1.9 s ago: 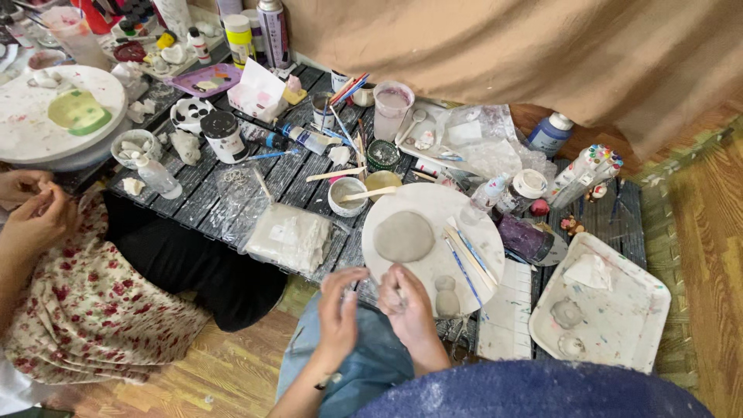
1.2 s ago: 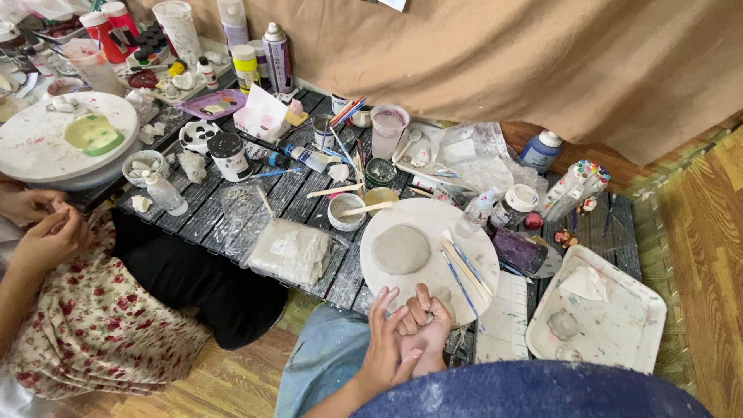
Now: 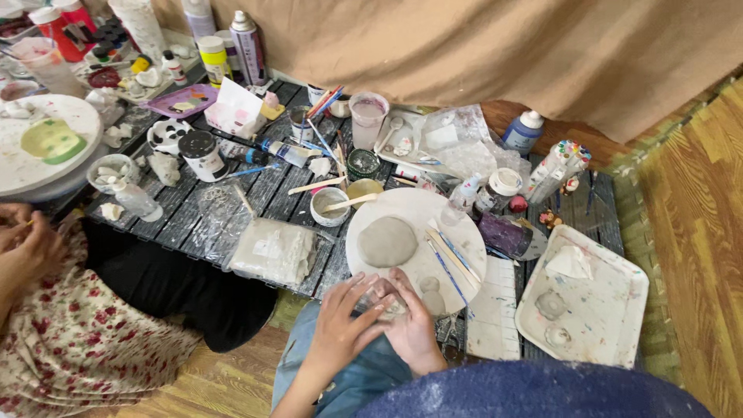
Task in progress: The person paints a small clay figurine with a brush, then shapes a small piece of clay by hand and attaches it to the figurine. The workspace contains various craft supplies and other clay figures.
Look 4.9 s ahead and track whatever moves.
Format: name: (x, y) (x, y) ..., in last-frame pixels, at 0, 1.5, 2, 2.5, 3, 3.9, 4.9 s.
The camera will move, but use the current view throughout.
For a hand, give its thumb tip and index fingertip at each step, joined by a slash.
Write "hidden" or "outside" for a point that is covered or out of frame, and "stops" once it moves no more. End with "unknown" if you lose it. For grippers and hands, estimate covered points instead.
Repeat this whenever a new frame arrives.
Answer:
small gray clay figurine: (388, 302) (385, 286) (387, 294) (378, 290) (356, 285) (344, 265) (350, 267)
thin blue paintbrush: (447, 271) (498, 294) (452, 296) (448, 283) hidden hidden hidden
left hand: (385, 329)/(386, 302) (391, 298)/(386, 277) (385, 303)/(389, 280) (376, 302)/(377, 278) (354, 294)/(353, 277) (345, 275)/(340, 260) (349, 278)/(346, 262)
right hand: (402, 285)/(389, 271) (534, 308)/(533, 302) (491, 297)/(490, 295) (487, 275)/(489, 278) (400, 106)/(408, 105) (383, 172)/(385, 156) (362, 181)/(383, 137)

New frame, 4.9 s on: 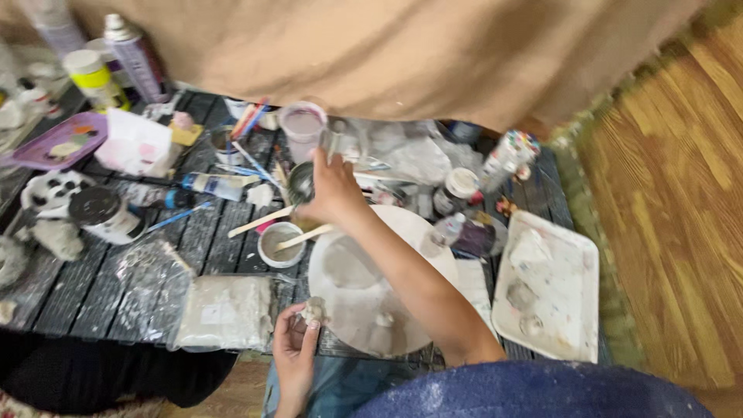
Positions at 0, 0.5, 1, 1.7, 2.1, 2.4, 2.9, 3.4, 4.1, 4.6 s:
small gray clay figurine: (312, 311) (313, 296) (318, 298) (331, 296) (328, 294) (324, 288) (313, 303) (376, 365) (379, 381) (377, 376)
dark green glass jar: (304, 183) (547, 228) (530, 174) stops
clear plastic cup of mauve water: (303, 130) (303, 130) (303, 130) (294, 129) (293, 141) (292, 166) (300, 173) stops
left hand: (315, 324)/(306, 306) (315, 307)/(303, 292) (321, 311)/(308, 294) (338, 308)/(324, 292) (336, 305)/(324, 288) (332, 301)/(320, 285) (326, 312)/(306, 288) (375, 370)/(373, 346) (384, 405)/(375, 367) (384, 386)/(373, 361)
right hand: (300, 211)/(311, 155) (537, 255)/(559, 212) (559, 150)/(584, 128) (307, 140)/(302, 136) (305, 147)/(299, 147) (309, 178)/(302, 175) (320, 237)/(306, 220) (387, 378)/(386, 357) (391, 382)/(388, 363) (393, 370)/(390, 364)

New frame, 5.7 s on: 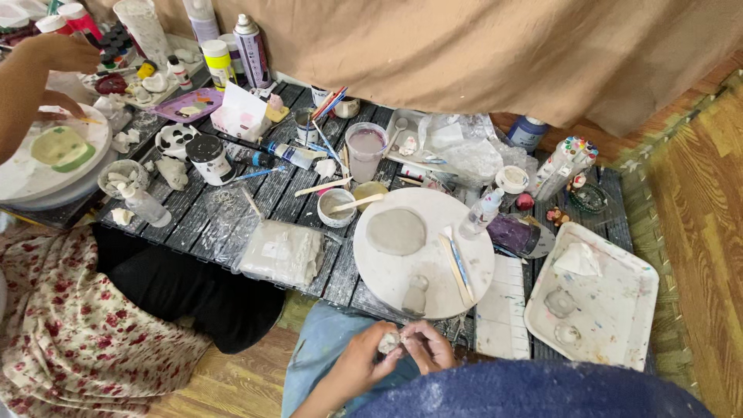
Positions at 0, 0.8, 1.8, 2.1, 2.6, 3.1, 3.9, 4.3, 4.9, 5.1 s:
small gray clay figurine: (389, 341) (387, 291) (385, 285) stops
tiny piece of gray clay: hidden (458, 313) (437, 326) (432, 329) (417, 327) (410, 323) (416, 320) (414, 320) (409, 311) (405, 313)
left hand: (400, 354)/(396, 330) (398, 303)/(391, 278) (433, 343)/(435, 312) (430, 337)/(436, 324) (415, 334)/(408, 320) (407, 322)/(403, 319) (408, 326)/(406, 317) (407, 330)/(408, 315) (407, 321)/(406, 301) (399, 318)/(398, 302)
right hand: (407, 341)/(405, 336) (453, 313)/(460, 306) (444, 327)/(419, 320) (435, 328)/(420, 333) (434, 327)/(427, 333) (413, 330)/(416, 312) (416, 323)/(419, 313) (421, 326)/(423, 314) (418, 318)/(415, 312) (413, 313)/(410, 310)

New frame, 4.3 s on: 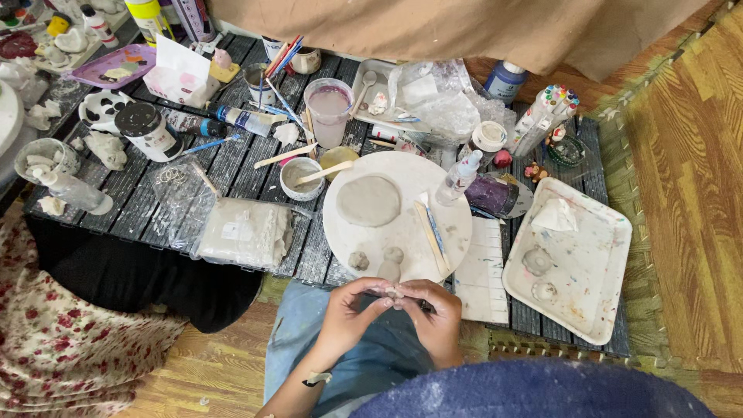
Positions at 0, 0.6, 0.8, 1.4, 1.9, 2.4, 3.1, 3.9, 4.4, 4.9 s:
tiny piece of gray clay: (394, 293) (388, 285) (383, 288) (326, 267) (358, 274) (377, 285) hidden hidden (347, 292) (377, 289)
left hand: (387, 303)/(387, 288) (386, 297)/(383, 277) (377, 294)/(375, 278) (328, 268)/(325, 258) (356, 277)/(361, 266) (368, 293)/(381, 291) (328, 247)/(369, 236) (320, 297)/(355, 238) (301, 257)/(356, 229) (368, 291)/(374, 281)
right hand: (401, 298)/(402, 287) (398, 291)/(394, 285) (392, 286)/(389, 283) (360, 259)/(359, 255) (370, 281)/(367, 268) (387, 282)/(389, 274) (364, 300)/(362, 278) (321, 337)/(336, 274) (353, 307)/(351, 288) (390, 290)/(386, 284)

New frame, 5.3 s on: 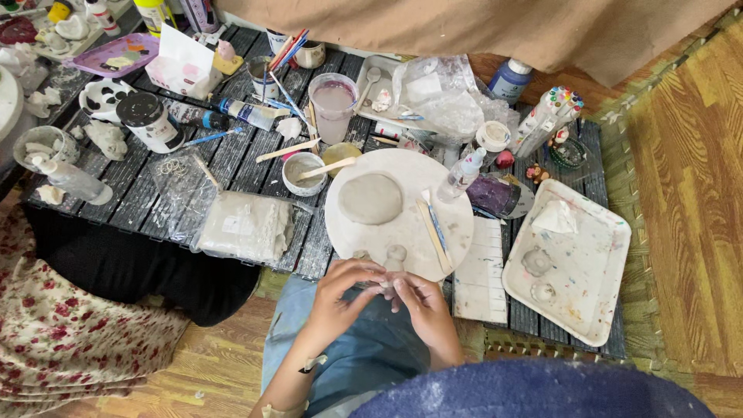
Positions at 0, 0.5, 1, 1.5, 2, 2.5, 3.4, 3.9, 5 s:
left hand: (379, 290)/(380, 276) (381, 297)/(374, 272) (379, 294)/(370, 273) (384, 297)/(373, 278) (382, 297)/(380, 289) (380, 297)/(377, 285) (382, 288)/(379, 277) (383, 294)/(379, 278) (380, 301)/(382, 291)
right hand: (397, 284)/(384, 281) (389, 288)/(380, 282) (389, 289)/(389, 280) (395, 289)/(390, 282) (392, 288)/(387, 280) (390, 281)/(385, 273) (393, 285)/(392, 281) (395, 286)/(394, 278) (396, 299)/(396, 293)

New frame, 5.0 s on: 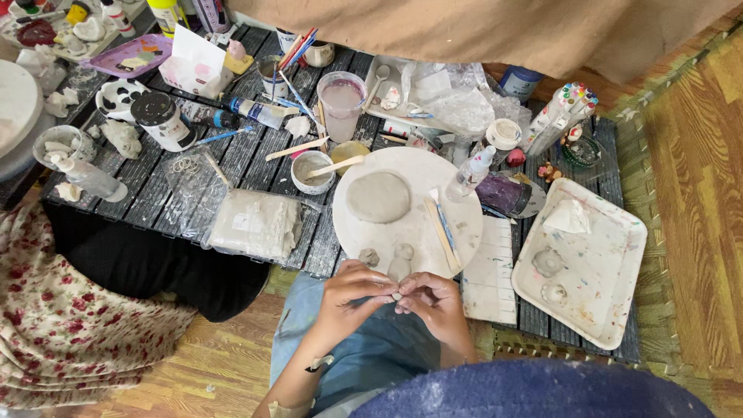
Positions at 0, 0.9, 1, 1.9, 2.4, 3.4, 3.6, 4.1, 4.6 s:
left hand: (389, 300)/(391, 291) (395, 296)/(389, 287) (394, 297)/(389, 288) (391, 289)/(385, 275) stops
right hand: (405, 298)/(405, 293) (405, 287)/(411, 270) (406, 289)/(412, 268) (404, 287)/(410, 273) (402, 288)/(401, 281) (404, 287)/(402, 280) (405, 286)/(402, 277) (406, 286)/(407, 276) (405, 288)/(408, 263)

